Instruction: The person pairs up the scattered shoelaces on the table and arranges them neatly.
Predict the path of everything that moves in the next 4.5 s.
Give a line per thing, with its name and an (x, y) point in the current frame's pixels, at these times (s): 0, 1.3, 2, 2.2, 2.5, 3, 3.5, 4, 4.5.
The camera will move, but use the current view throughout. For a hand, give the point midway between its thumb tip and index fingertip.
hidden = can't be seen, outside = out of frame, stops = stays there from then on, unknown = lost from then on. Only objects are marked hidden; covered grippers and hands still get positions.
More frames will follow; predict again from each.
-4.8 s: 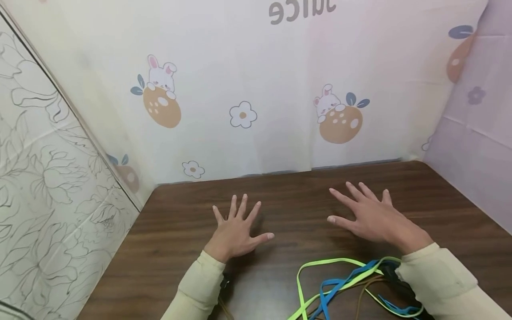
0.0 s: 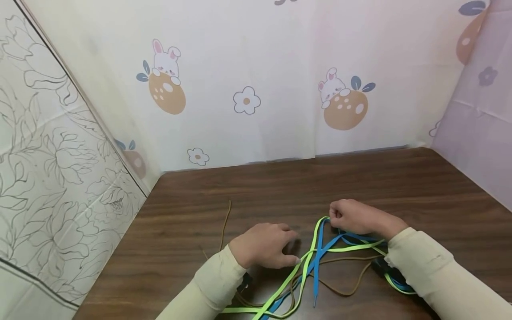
blue shoelace: (342, 233) (340, 224) (343, 225) (340, 224) (339, 222) (343, 223) (339, 212) (335, 204) (331, 194)
left hand: (307, 251) (305, 236) (325, 235) (329, 242) (317, 228) (283, 200) (270, 193) (257, 185) (250, 180)
right hand: (342, 222) (340, 213) (329, 208) (327, 209) (329, 207) (332, 208) (337, 208) (346, 205) (359, 196)

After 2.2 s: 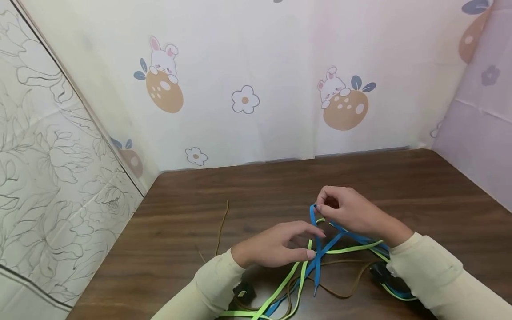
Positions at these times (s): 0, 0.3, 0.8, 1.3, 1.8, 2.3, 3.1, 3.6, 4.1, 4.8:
blue shoelace: (338, 227) (337, 226) (342, 225) (337, 213) (332, 206) (328, 195) (321, 183) (312, 177) stops
left hand: (327, 245) (315, 230) (280, 201) (268, 193) (255, 186) (247, 181) (241, 179) stops
right hand: (326, 210) (327, 209) (331, 210) (336, 210) (346, 207) (359, 198) (374, 183) (387, 173) (396, 169) (409, 167)

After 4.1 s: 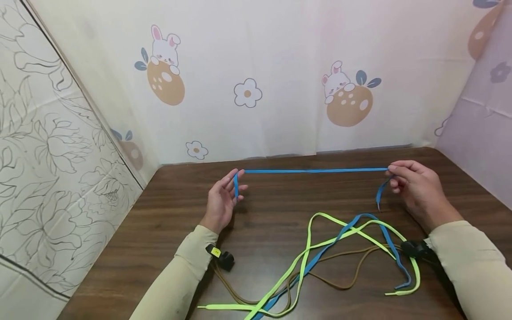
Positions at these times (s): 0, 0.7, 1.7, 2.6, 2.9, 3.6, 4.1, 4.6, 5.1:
blue shoelace: (314, 171) (317, 171) (314, 174) (313, 178) (313, 185) (313, 185) stops
left hand: (240, 173) (240, 173) (235, 174) (233, 174) (232, 175) (229, 177) (227, 175) (235, 177) (239, 178)
right hand: (400, 166) (413, 164) (411, 166) (407, 169) (408, 167) (414, 164) (416, 164) (420, 168) (401, 170)

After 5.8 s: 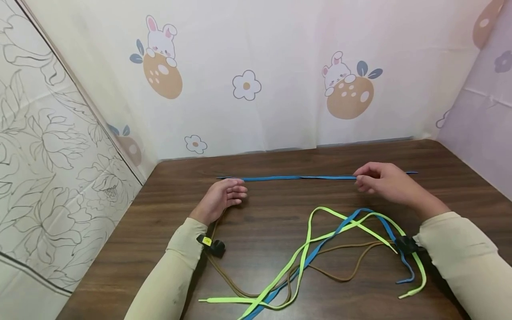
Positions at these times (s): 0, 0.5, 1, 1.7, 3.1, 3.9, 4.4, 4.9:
blue shoelace: (342, 226) (342, 226) (342, 226) (342, 226) (342, 226) (358, 225) (338, 216) (324, 200)
left hand: (247, 183) (257, 187) (263, 191) (263, 193) (263, 193) stops
right hand: (366, 178) (353, 190) (343, 200) (344, 215) (340, 214) (339, 213) (344, 216) (334, 200)

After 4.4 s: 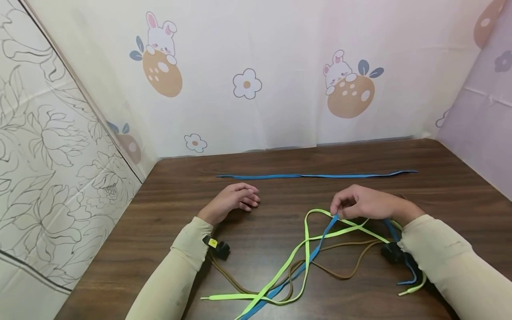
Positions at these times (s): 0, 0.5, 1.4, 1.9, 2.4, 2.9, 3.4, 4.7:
blue shoelace: (338, 215) (324, 199) (319, 197) (319, 200) (320, 201) (319, 198) (317, 189) (311, 185)
left hand: (264, 192) (267, 193) (309, 215) (311, 223) (306, 228) (294, 213) (271, 187) (249, 170)
right hand: (344, 214) (334, 199) (328, 199) (330, 199) (334, 194) (341, 190) (348, 188) (351, 186)

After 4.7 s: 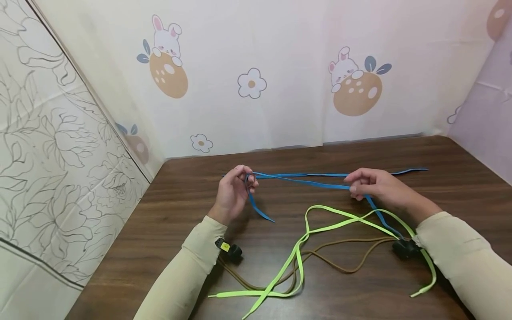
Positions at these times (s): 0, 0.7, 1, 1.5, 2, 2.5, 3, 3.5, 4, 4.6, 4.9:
blue shoelace: (316, 184) (313, 181) (312, 174) (309, 171) (308, 171) (309, 172) (310, 171) (310, 167) (310, 170) (311, 184) (311, 183)
left hand: (254, 170) (247, 164) (245, 163) (242, 163) (237, 161) (231, 162) (223, 161) (223, 161) (228, 167) (227, 173) (225, 175)
right hand: (358, 185) (357, 182) (360, 179) (368, 172) (373, 170) (377, 168) (378, 167) stops

